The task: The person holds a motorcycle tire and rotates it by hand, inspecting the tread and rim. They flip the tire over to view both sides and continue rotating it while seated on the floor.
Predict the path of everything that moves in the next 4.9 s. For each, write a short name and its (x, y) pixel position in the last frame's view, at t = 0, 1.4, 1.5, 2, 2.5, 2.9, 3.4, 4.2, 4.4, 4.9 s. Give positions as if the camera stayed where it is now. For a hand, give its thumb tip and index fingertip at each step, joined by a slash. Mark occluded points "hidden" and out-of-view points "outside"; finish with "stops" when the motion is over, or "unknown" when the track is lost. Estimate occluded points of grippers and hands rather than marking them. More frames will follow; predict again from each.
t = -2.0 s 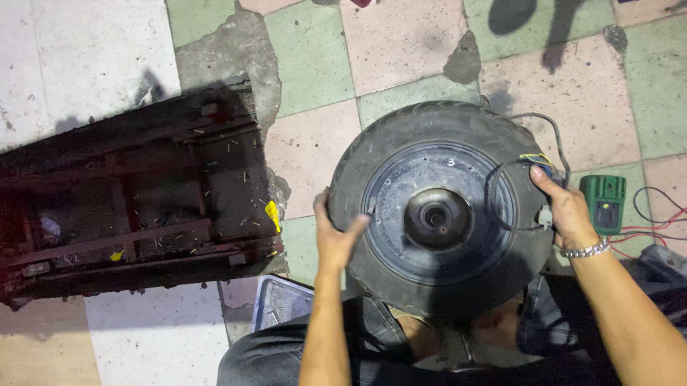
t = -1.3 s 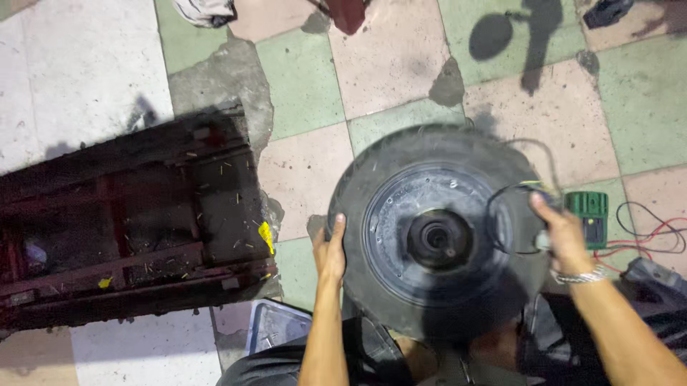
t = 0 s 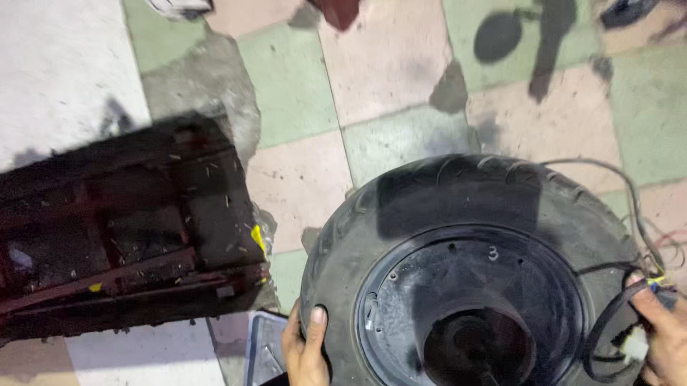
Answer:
black motorcycle tire with rim: (472, 306) (437, 221) (452, 209) (428, 218) (423, 204) (411, 186) (420, 196) (477, 194) (439, 220) (426, 208)
gray hub motor with axle: (476, 332) (440, 236) (457, 255) (423, 222) (409, 194) (391, 166) (405, 176) (465, 246) (433, 229) (422, 207)
black motor cable with connectors: (641, 268) (565, 170) (662, 196) (516, 163) (505, 135) (490, 111) (500, 124) outside (555, 154) (516, 146)
left hand: (323, 303)/(321, 284) (300, 248)/(284, 229) (279, 288)/(264, 249) (327, 220)/(315, 219) (318, 188)/(320, 190) (317, 166)/(325, 167) (319, 175)/(321, 182) (258, 287)/(263, 245) (298, 247)/(304, 229) (320, 206)/(326, 204)
right hand: (617, 277)/(608, 276) (577, 189)/(568, 181) (603, 205)/(600, 190) (519, 179)/(510, 179) (508, 156)/(493, 159) (490, 128)/(480, 133) (504, 145)/(492, 149) (678, 189)/(660, 177) (565, 205)/(562, 191) (521, 172)/(507, 169)

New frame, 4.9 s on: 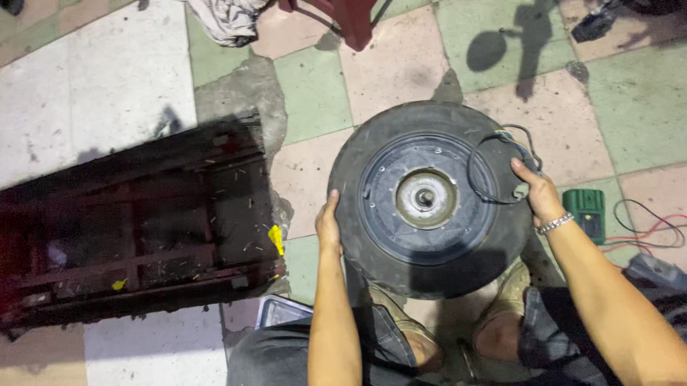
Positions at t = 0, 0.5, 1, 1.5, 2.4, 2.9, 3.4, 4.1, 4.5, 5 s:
black motorcycle tire with rim: (429, 199) (423, 197) (414, 180) (403, 132) (394, 103) (416, 166) (417, 179) (427, 202) (430, 214) (466, 150)
gray hub motor with axle: (426, 198) (416, 192) (396, 159) (384, 98) (393, 127) (398, 143) (401, 157) (422, 203) (428, 219) (480, 202)
black motor cable with connectors: (509, 142) (501, 135) (484, 113) (458, 70) (481, 94) (493, 108) (477, 110) (503, 137) (511, 150) (645, 156)
left hand: (333, 194)/(339, 199) (329, 197)/(337, 195) (320, 189)/(333, 188) (298, 130)/(313, 153) (296, 108)/(315, 136) (315, 172)/(325, 178) (329, 168)/(341, 178) (333, 198)/(336, 208) (337, 215)/(341, 218) (263, 227)/(268, 201)
right hand: (514, 162)/(503, 165) (506, 156)/(495, 162) (486, 122)/(475, 129) (475, 59)/(467, 91) (464, 43)/(467, 75) (484, 104)/(472, 115) (466, 117)/(461, 133) (506, 161)/(503, 162) (516, 177)/(513, 175) (665, 153)/(650, 139)

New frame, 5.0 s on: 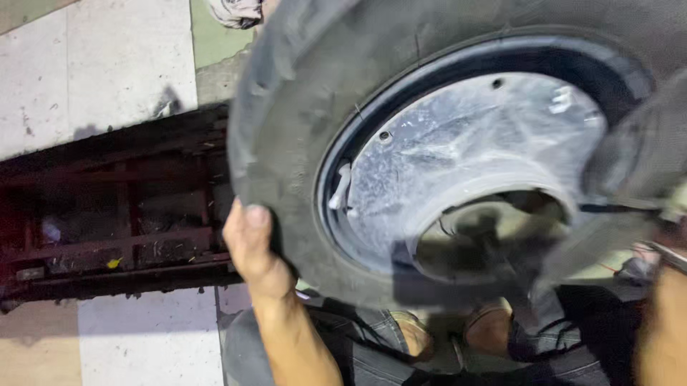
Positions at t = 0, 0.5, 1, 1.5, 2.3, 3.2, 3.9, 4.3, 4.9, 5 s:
black motorcycle tire with rim: (472, 145) (429, 196) (434, 206) (433, 226) (425, 210) (410, 207) (431, 208) (403, 198) (382, 204) (381, 205)
gray hub motor with axle: (483, 198) (421, 194) (432, 209) (436, 242) (427, 198) (386, 189) (366, 200) (356, 196) (335, 207) (333, 208)
black motor cable with connectors: (649, 161) (509, 145) (508, 133) (464, 70) (520, 96) (402, 23) stops
left hand: (265, 211)/(270, 185) (335, 186)/(336, 196) (338, 196)/(333, 206) (341, 235)/(330, 238) (437, 201)/(433, 190) (373, 177)/(367, 181) (350, 206)/(340, 202) (346, 205)/(332, 204) (334, 215)/(324, 211) (333, 216)/(323, 211)
right hand: (670, 159)/(656, 144) (508, 156)/(512, 168) (521, 173)/(524, 179) (525, 206)/(526, 208) (500, 188)/(497, 193) (463, 215)/(466, 222) (442, 177)/(488, 136) (444, 180)/(447, 180) (418, 184)/(414, 198) (414, 185)/(411, 200)

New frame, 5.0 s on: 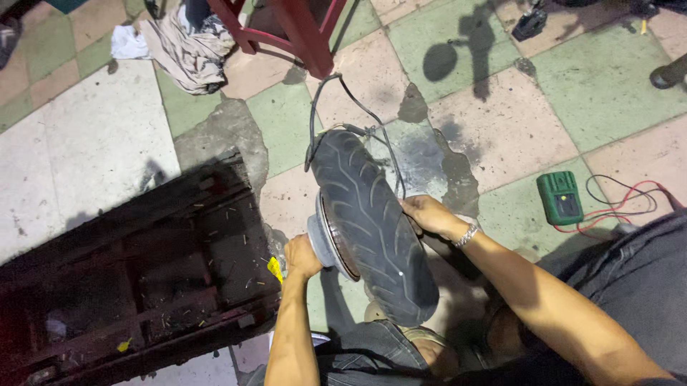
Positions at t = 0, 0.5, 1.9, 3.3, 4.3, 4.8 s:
black motorcycle tire with rim: (372, 227) (375, 231) (361, 242) (368, 228) (357, 235) (357, 235)
gray hub motor with axle: (327, 240) (329, 243) (315, 260) (327, 247) (313, 255) (312, 257)
black motor cable with connectors: (335, 76) (335, 76) (310, 93) (308, 89) (309, 93) (309, 95)
left hand: (329, 249)/(319, 246) (332, 251)/(318, 251) (326, 261)/(317, 260) (331, 250)/(320, 253) (322, 261)/(314, 259) (321, 260)/(314, 259)
right hand: (398, 202)/(399, 216) (397, 203)/(410, 217) (385, 211)/(405, 225) (395, 203)/(389, 197) (389, 209)/(383, 198) (387, 186)/(397, 208)

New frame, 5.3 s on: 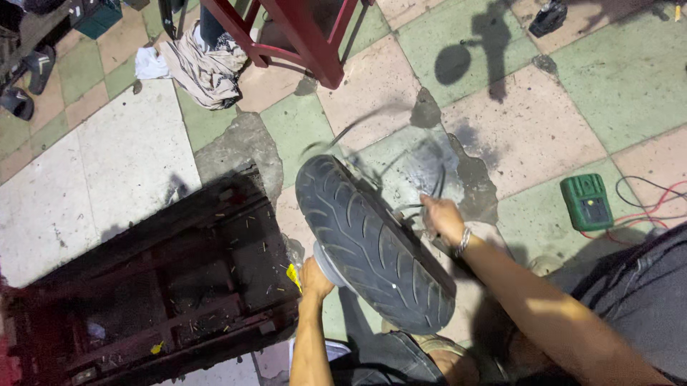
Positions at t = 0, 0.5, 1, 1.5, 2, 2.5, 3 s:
black motorcycle tire with rim: (372, 243) (403, 226) (435, 220) (431, 225) (441, 225) (438, 231) (440, 223)
gray hub motor with axle: (328, 266) (372, 236) (403, 238) (401, 238) (401, 239) (394, 259) (399, 251)
black motor cable with connectors: (392, 113) (565, 98) stops
left hand: (340, 266)/(330, 265) (362, 259)/(352, 254) (398, 270)/(381, 263) (398, 269)/(384, 263) (399, 285)/(390, 278) (386, 290)/(376, 285) (391, 286)/(380, 275)
right hand: (414, 186)/(418, 202) (386, 230)/(433, 174) (446, 215)/(488, 161) (432, 202)/(474, 150) (446, 216)/(478, 162) (437, 227)/(472, 169) (450, 212)/(487, 164)

